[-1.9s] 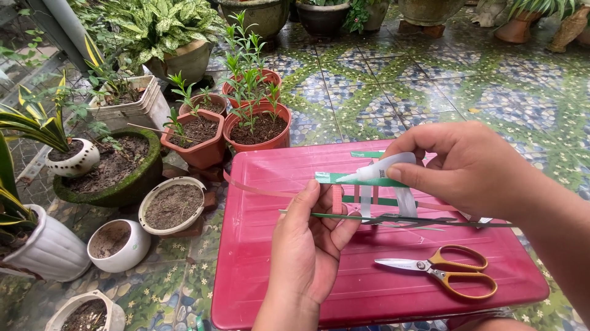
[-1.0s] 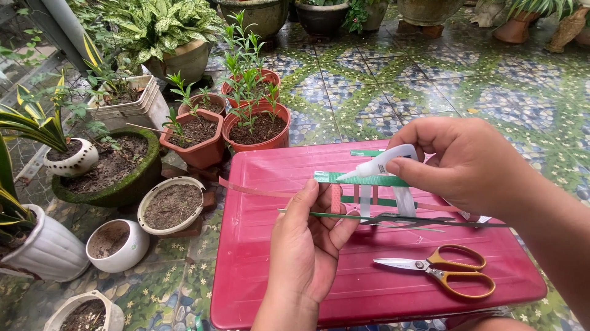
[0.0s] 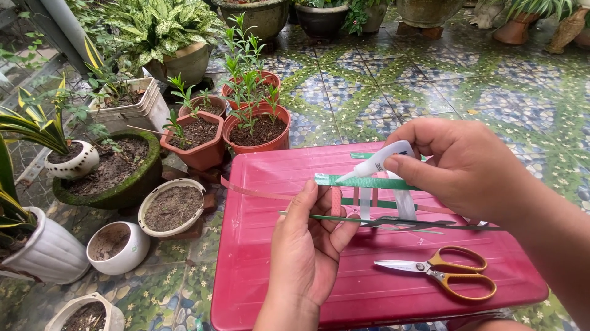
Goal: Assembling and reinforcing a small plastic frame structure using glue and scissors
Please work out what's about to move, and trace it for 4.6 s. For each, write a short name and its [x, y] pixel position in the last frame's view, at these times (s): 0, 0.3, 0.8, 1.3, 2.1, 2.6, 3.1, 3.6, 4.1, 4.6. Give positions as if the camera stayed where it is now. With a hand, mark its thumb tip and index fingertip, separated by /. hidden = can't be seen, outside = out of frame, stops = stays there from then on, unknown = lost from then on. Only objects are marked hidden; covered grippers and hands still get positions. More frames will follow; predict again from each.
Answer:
small white glue bottle: [381, 160] [381, 160] [381, 161] [380, 160] [378, 157] [381, 161] [385, 159] [391, 159] [400, 159] [386, 160]
right hand: [390, 161]/[383, 161] [390, 161]/[385, 162] [390, 161]/[385, 162] [388, 162]/[385, 161] [386, 160]/[385, 158] [389, 163]/[385, 161] [394, 160]/[389, 161] [399, 161]/[393, 162] [410, 163]/[403, 164] [393, 163]/[387, 161]

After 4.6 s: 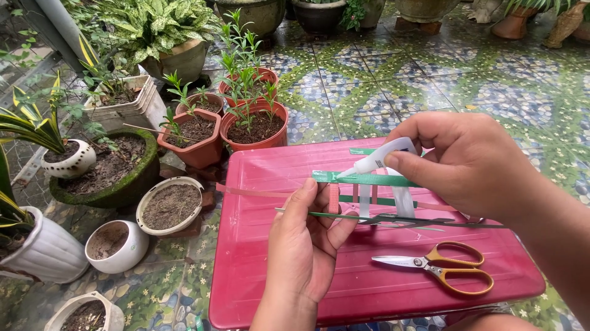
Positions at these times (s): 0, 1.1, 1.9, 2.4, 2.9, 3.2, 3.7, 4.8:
small white glue bottle: [383, 155] [400, 154] [404, 160] [405, 154] [410, 158] [396, 156] [392, 160] [392, 159]
right hand: [390, 158]/[383, 157] [408, 158]/[400, 157] [416, 164]/[408, 159] [413, 159]/[408, 157] [418, 164]/[409, 158] [405, 160]/[398, 154] [401, 162]/[394, 158] [402, 160]/[397, 160]

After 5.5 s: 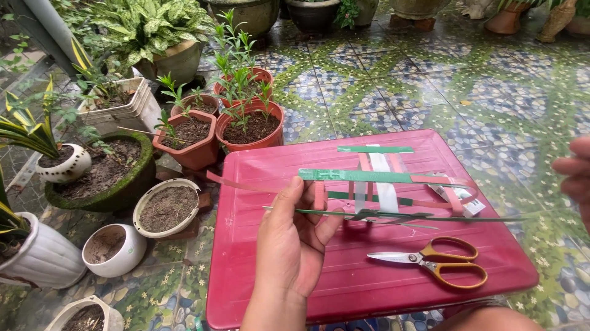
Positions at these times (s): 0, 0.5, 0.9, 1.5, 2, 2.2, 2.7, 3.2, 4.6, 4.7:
green, pink and white plastic strip frame: [367, 188] [347, 184] [346, 184] [347, 184] [351, 185] [352, 184] [346, 184] [330, 189] stops
small white glue bottle: [445, 175] [472, 183] [436, 187] [436, 189] [418, 209] stops
left hand: [298, 179]/[310, 187] [274, 175]/[282, 175] [271, 177]/[280, 175] [274, 177]/[283, 175] [275, 175]/[286, 180] [275, 174]/[290, 184] [273, 176]/[284, 178] [153, 194]/[201, 221] [252, 183]/[252, 190] [253, 183]/[254, 190]

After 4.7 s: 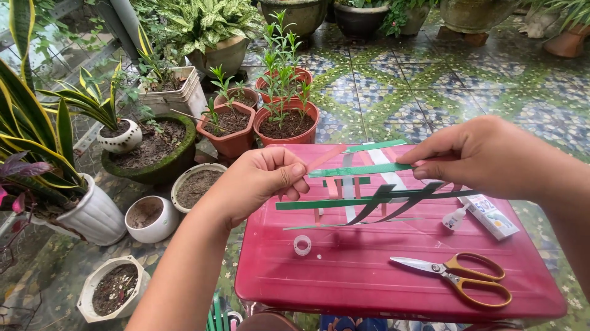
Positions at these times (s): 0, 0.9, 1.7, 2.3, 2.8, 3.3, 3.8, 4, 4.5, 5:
green, pink and white plastic strip frame: [367, 185] [360, 183] [363, 205] [359, 191] [363, 178] [360, 178] [360, 179] [359, 178] [359, 179] [360, 192]
left hand: [302, 171]/[301, 178] [305, 182]/[310, 189] [309, 182]/[308, 195] [300, 163]/[293, 178] [300, 169]/[298, 182] [306, 177]/[307, 180] [307, 181]/[308, 186] [307, 183]/[307, 186] [308, 182]/[306, 188] [308, 190]/[309, 198]
right hand: [419, 170]/[401, 166] [411, 179]/[394, 172] [418, 194]/[395, 185] [404, 178]/[387, 157] [401, 183]/[391, 150] [400, 187]/[388, 155] [398, 188]/[386, 157] [396, 187]/[386, 158] [396, 187]/[386, 163] [396, 193]/[383, 178]

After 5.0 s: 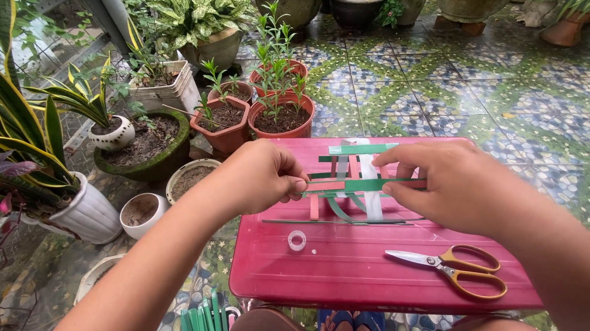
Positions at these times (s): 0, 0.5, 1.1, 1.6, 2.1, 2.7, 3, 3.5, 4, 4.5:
left hand: [299, 184]/[301, 192] [304, 195]/[307, 200] [308, 201]/[311, 203] [312, 198]/[315, 202] [313, 206]/[316, 208] [317, 205]/[318, 208] [321, 206]/[324, 208] [324, 203]/[323, 211] [327, 208]/[329, 209] [330, 212]/[332, 215]
right hand: [389, 185]/[376, 169] [389, 197]/[376, 187] [356, 197]/[348, 187] [352, 199]/[352, 188] [350, 201]/[352, 193] [349, 200]/[361, 188] [354, 194]/[365, 177] [372, 234]/[365, 231] [361, 202]/[358, 204] [359, 201]/[364, 208]

